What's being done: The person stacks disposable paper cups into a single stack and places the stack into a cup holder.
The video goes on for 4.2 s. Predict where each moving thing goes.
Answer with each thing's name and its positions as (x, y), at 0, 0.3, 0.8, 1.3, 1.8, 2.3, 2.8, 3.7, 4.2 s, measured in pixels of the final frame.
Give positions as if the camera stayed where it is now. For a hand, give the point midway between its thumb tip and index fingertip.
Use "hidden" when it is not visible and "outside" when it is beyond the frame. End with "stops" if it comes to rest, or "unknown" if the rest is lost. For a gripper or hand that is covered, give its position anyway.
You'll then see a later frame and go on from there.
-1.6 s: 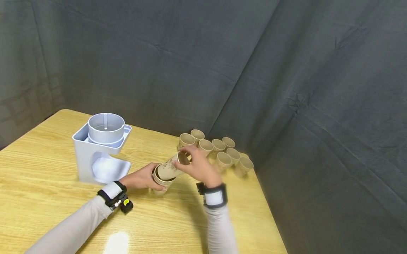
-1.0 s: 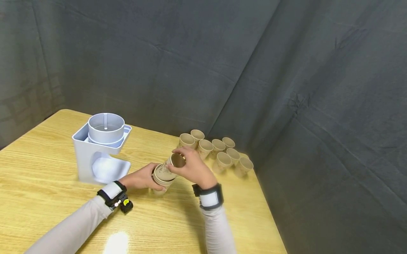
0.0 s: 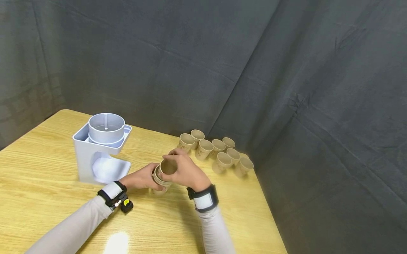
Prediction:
brown paper cup: (186, 143) (186, 143) (186, 143) (186, 143) (186, 143) (186, 143) (181, 144) (181, 152) (182, 162)
right hand: (162, 167) (162, 168) (158, 173) (158, 173) (169, 147) (179, 140) (178, 143) (177, 151) (178, 159)

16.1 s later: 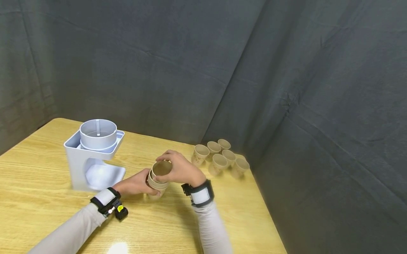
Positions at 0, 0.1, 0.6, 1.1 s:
right hand: (156, 172) (155, 174) (153, 175) (178, 151)

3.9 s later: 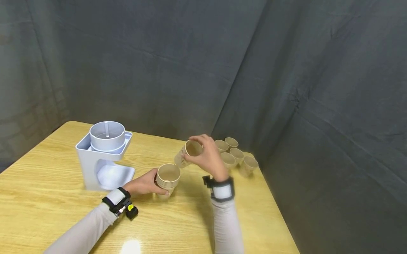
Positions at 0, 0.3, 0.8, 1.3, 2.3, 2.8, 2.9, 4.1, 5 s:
brown paper cup: hidden (182, 156) (179, 162) (174, 167) (172, 168) (168, 171) stops

